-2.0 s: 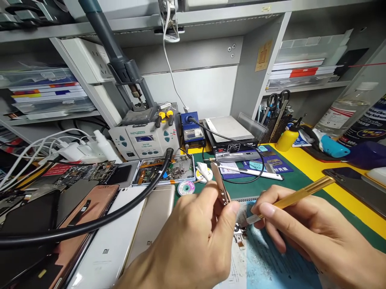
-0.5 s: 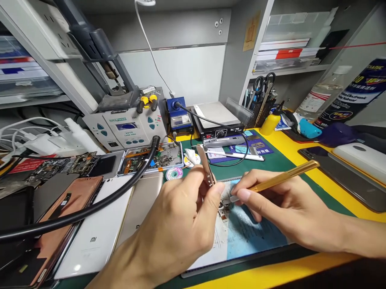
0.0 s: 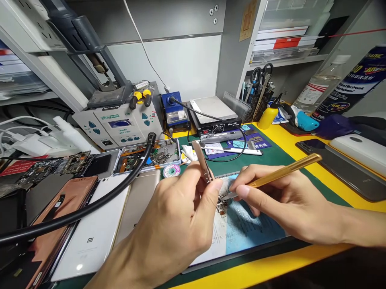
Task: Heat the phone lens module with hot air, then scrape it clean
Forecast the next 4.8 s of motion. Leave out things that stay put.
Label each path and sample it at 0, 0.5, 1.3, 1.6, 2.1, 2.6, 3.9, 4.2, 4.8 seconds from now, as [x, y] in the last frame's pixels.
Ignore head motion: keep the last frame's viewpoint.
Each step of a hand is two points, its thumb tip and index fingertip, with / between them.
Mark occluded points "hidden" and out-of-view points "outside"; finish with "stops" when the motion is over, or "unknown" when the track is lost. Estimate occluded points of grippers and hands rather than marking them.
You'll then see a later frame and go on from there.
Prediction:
gold-handled scraper knife: [274, 177] [274, 176] [271, 178] [272, 178] [272, 178] [275, 181] [283, 185] [283, 185] [279, 184]
right hand: [234, 185]/[236, 198] [234, 185]/[236, 198] [235, 185]/[237, 200] [235, 185]/[236, 199] [234, 185]/[238, 199] [235, 190]/[237, 202] [238, 195]/[236, 205] stops

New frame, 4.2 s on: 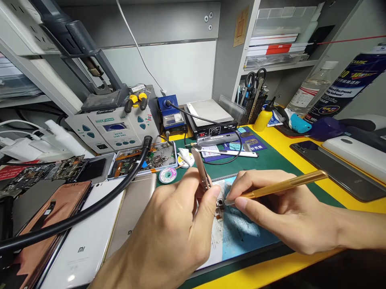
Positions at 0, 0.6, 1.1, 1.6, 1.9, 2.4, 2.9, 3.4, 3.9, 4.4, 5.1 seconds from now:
gold-handled scraper knife: [277, 188] [273, 186] [275, 188] [275, 186] [275, 185] [275, 187] [275, 187] [274, 184] [268, 181] [268, 180] [259, 172]
right hand: [233, 200]/[232, 209] [232, 198]/[229, 207] [232, 198]/[232, 210] [232, 197]/[233, 207] [233, 197]/[232, 206] [231, 199]/[231, 207] [232, 198]/[229, 206] [230, 196]/[231, 206] [227, 198]/[232, 205] [228, 193]/[232, 202] [222, 195]/[232, 202]

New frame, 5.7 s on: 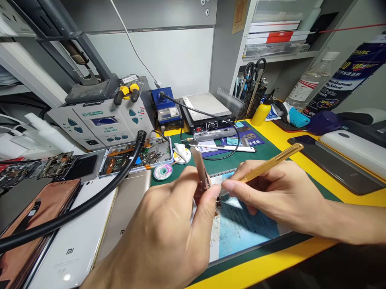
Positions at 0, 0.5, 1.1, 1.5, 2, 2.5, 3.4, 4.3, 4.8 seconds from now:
gold-handled scraper knife: [261, 170] [262, 170] [267, 176] [269, 176] [271, 178] [273, 179] [274, 182] [271, 181] [274, 182]
right hand: [218, 193]/[234, 200] [221, 191]/[237, 201] [221, 193]/[238, 204] [223, 194]/[242, 206] [222, 195]/[236, 204] [225, 191]/[239, 203] [226, 192]/[236, 205] [225, 191]/[232, 202] [227, 189]/[237, 203]

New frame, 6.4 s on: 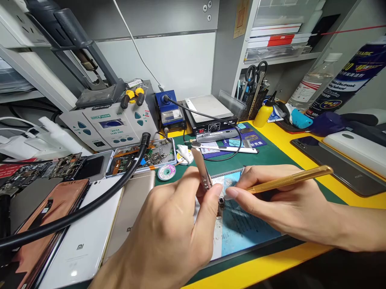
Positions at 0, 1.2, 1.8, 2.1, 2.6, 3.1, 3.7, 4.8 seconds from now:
gold-handled scraper knife: [277, 183] [278, 183] [278, 183] [275, 182] [274, 181] [277, 181] [276, 182] [264, 165]
metal tweezers: [202, 170] [202, 171] [203, 171] [202, 170] [203, 171] [202, 171] [204, 175] [198, 180]
left hand: [213, 190]/[216, 190] [212, 190]/[216, 190] [212, 189]/[214, 189] [214, 188]/[216, 189] [213, 190]/[217, 188] [214, 189]/[216, 192] [215, 192]/[219, 193] [216, 199]/[219, 212]
right hand: [230, 190]/[240, 204] [230, 190]/[240, 204] [230, 191]/[240, 205] [228, 191]/[239, 206] [229, 191]/[239, 204] [230, 189]/[240, 205] [230, 189]/[241, 205] [226, 180]/[244, 188]

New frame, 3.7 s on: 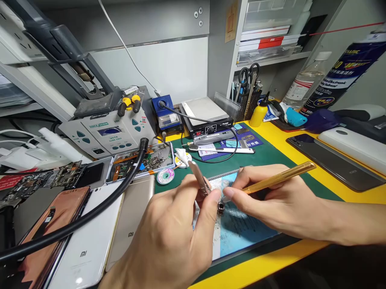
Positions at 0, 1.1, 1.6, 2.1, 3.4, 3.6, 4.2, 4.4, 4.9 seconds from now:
gold-handled scraper knife: [269, 182] [258, 165] [256, 169] [253, 166] [260, 166] [259, 166] [264, 157] [251, 166] [265, 187]
metal tweezers: [200, 178] [193, 184] [195, 185] [187, 182] [192, 187] [185, 181] [136, 130] [92, 167] hidden
left hand: [211, 194]/[214, 195] [211, 201]/[215, 214] [209, 197]/[210, 207] [206, 192]/[203, 200] [207, 192]/[204, 197] [204, 188]/[199, 194] [171, 151]/[169, 160] [145, 166]/[145, 173] unknown
right hand: [225, 191]/[237, 206] [221, 182]/[239, 188] [220, 183]/[235, 192] [226, 184]/[234, 190] [225, 194]/[237, 195] [225, 195]/[238, 196] [227, 185]/[231, 187] [222, 178]/[230, 185] [225, 214]/[238, 215]

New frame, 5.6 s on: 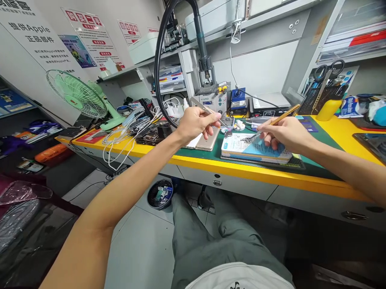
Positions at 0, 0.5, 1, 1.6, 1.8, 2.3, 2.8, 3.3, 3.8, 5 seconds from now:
metal tweezers: [208, 112] [207, 118] [203, 120] [221, 130] [226, 130] [226, 135] stops
left hand: [222, 115]/[219, 122] [218, 118]/[217, 119] [214, 120]/[215, 119] [235, 131]/[234, 130] [238, 132]/[236, 133] [237, 137]/[241, 136] stops
right hand: [255, 130]/[260, 134] [256, 128]/[256, 131] [256, 128]/[255, 129] [257, 125]/[261, 131] [257, 126]/[263, 130] [258, 123]/[264, 129] [255, 128]/[261, 133] stops

